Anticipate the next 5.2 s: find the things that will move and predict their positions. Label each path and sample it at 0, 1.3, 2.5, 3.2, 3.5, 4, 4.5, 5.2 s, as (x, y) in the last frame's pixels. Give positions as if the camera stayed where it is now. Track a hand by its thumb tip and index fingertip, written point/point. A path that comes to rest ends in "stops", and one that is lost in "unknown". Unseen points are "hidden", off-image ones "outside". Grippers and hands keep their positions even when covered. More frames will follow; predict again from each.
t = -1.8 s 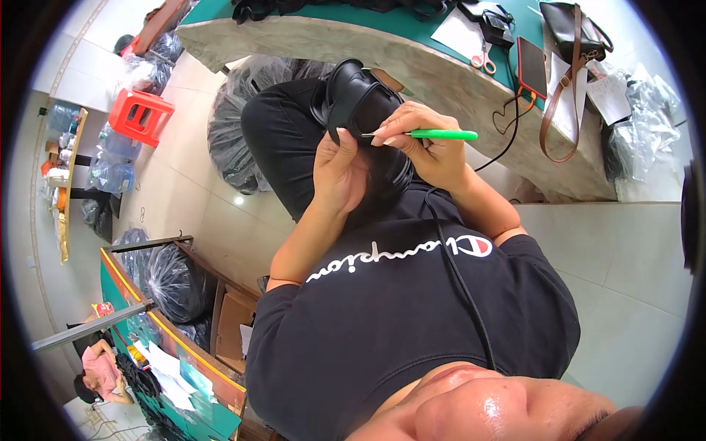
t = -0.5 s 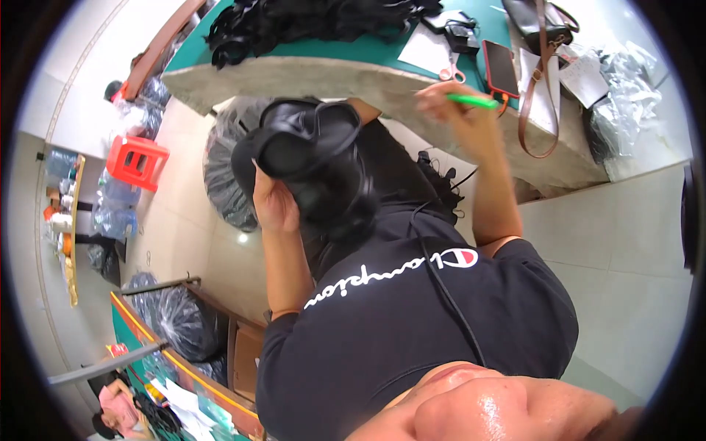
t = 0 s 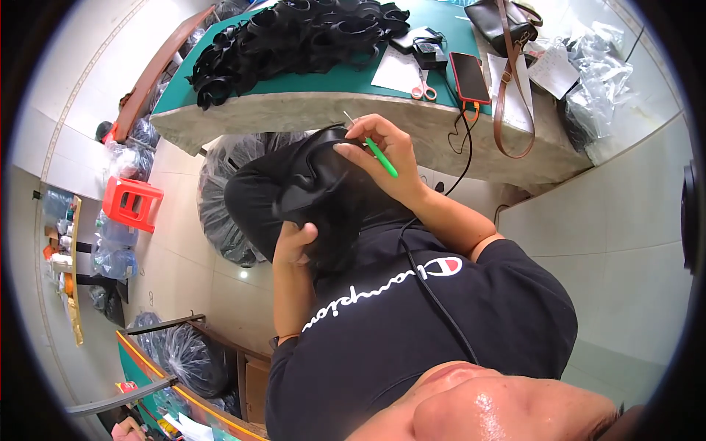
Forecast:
black rubber mask: (320, 198) (312, 207) (317, 200) (327, 200) (326, 202) (315, 199) (341, 205) (333, 198)
green-handled trimming knife: (376, 151) (368, 187) (407, 157) (388, 179) (386, 177) (389, 153) (387, 156) (395, 181)
left hand: (302, 227)/(311, 185) (330, 204)/(331, 194) (331, 202)/(329, 190) (351, 209)/(344, 202) (352, 208)/(345, 202) (353, 214)/(346, 199) (321, 199)/(335, 177) (327, 200)/(326, 184)
right hand: (344, 150)/(348, 137) (343, 168)/(335, 162) (375, 146)/(374, 140) (378, 172)/(379, 169) (379, 174)/(382, 171) (359, 154)/(357, 153) (352, 153)/(350, 146) (356, 191)/(341, 184)

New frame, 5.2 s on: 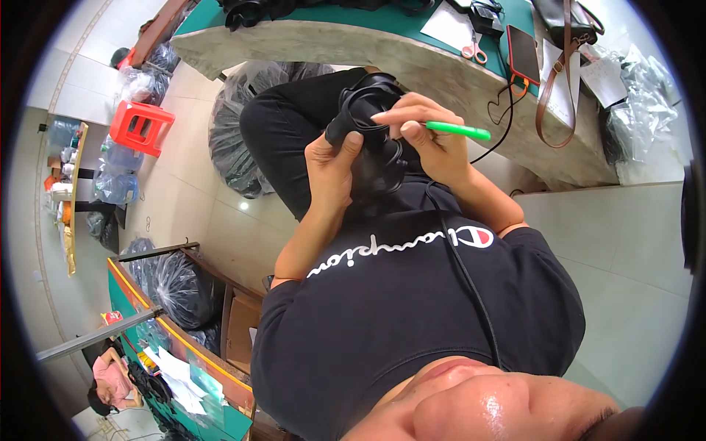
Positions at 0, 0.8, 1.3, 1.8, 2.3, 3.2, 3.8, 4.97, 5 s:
black rubber mask: (368, 132) (368, 132) (342, 145) (363, 139) (357, 125) (348, 114) (346, 152) (354, 175) (354, 175)
green-handled trimming knife: (445, 128) (427, 156) (532, 64) (430, 109) (429, 123) (537, 67) (524, 98) (408, 114) (402, 123)
black rubber scrap: hidden hidden hidden hidden hidden (445, 57) (515, 145) hidden hidden
left hand: (360, 135)/(361, 118) (365, 139)/(363, 123) (299, 147)/(313, 114) (354, 138)/(356, 122) (357, 139)/(357, 127) (296, 138)/(297, 88) (319, 104)/(333, 84) (292, 113)/(331, 134) (291, 112)/(331, 134)
right hand: (400, 128)/(382, 118) (391, 116)/(389, 110) (509, 58)/(507, 56) (388, 123)/(390, 115) (380, 135)/(385, 127) (513, 54)/(506, 54) (504, 115)/(504, 113) (382, 122)/(383, 125) (378, 129)/(384, 127)

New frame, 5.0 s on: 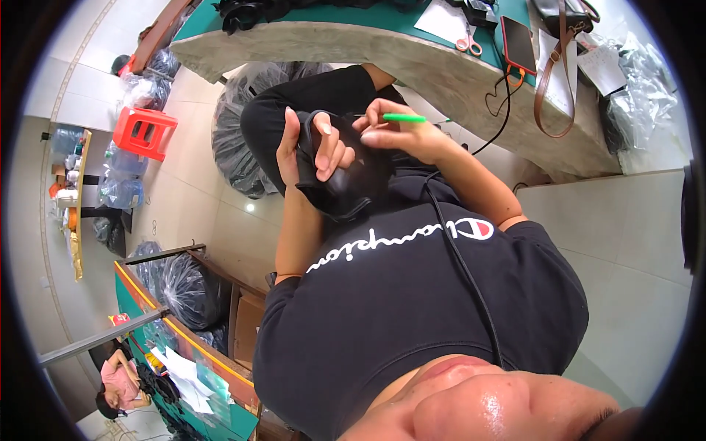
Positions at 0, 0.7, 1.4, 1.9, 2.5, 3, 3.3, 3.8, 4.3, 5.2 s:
black rubber mask: (349, 171) (370, 135) (345, 138) (351, 131) (351, 133) (324, 112) (307, 114) (370, 147) (359, 132) (368, 115)
green-handled trimming knife: (396, 118) (409, 115) (411, 103) (414, 108) (405, 146) (576, 65) (561, 64) (404, 92) (420, 96) (456, 66)
left hand: (285, 112)/(323, 131) (316, 115)/(365, 129) (340, 120)/(346, 111) (340, 120)/(343, 107) (341, 121)/(347, 108) (267, 127)/(272, 102) (262, 113)/(274, 94) (349, 119)/(363, 114) (366, 126)/(355, 106) (368, 141)/(360, 113)
right hand: (372, 125)/(379, 122) (386, 108)/(398, 103) (380, 104)/(380, 101) (377, 118)/(382, 112) (370, 126)/(375, 115) (563, 45)/(560, 42) (547, 63)/(543, 61) (381, 110)/(381, 114) (387, 106)/(387, 106) (423, 51)/(419, 52)

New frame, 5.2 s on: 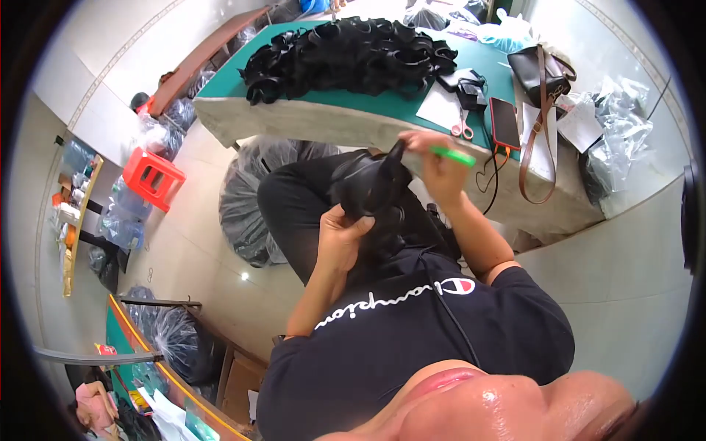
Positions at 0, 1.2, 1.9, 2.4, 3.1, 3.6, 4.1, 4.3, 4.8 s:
black rubber mask: (373, 196) (324, 195) (365, 189) (362, 200) (356, 201) (354, 202) (356, 202) (355, 203) (368, 193)
green-handled trimming knife: (446, 153) (491, 149) (419, 158) (413, 186) (417, 190) (404, 211) (415, 188) (414, 195) (426, 161)
black rubber scrap: (395, 154) (477, 179) hidden hidden hidden hidden hidden hidden hidden
left hand: (372, 218)/(366, 194) (339, 187)/(358, 204) (338, 184)/(352, 171) (335, 193)/(342, 180) (365, 211)/(349, 189) (362, 205)/(348, 183) (361, 210)/(348, 192) (358, 209)/(345, 191) (359, 202)/(346, 182)
right hand: (420, 141)/(416, 143) (486, 164)/(488, 162) (403, 168)/(396, 176) (383, 192)/(384, 185) (385, 201)/(384, 192) (373, 202)/(375, 198) (380, 200)/(382, 193) (378, 205)/(380, 196) (401, 154)/(395, 152)

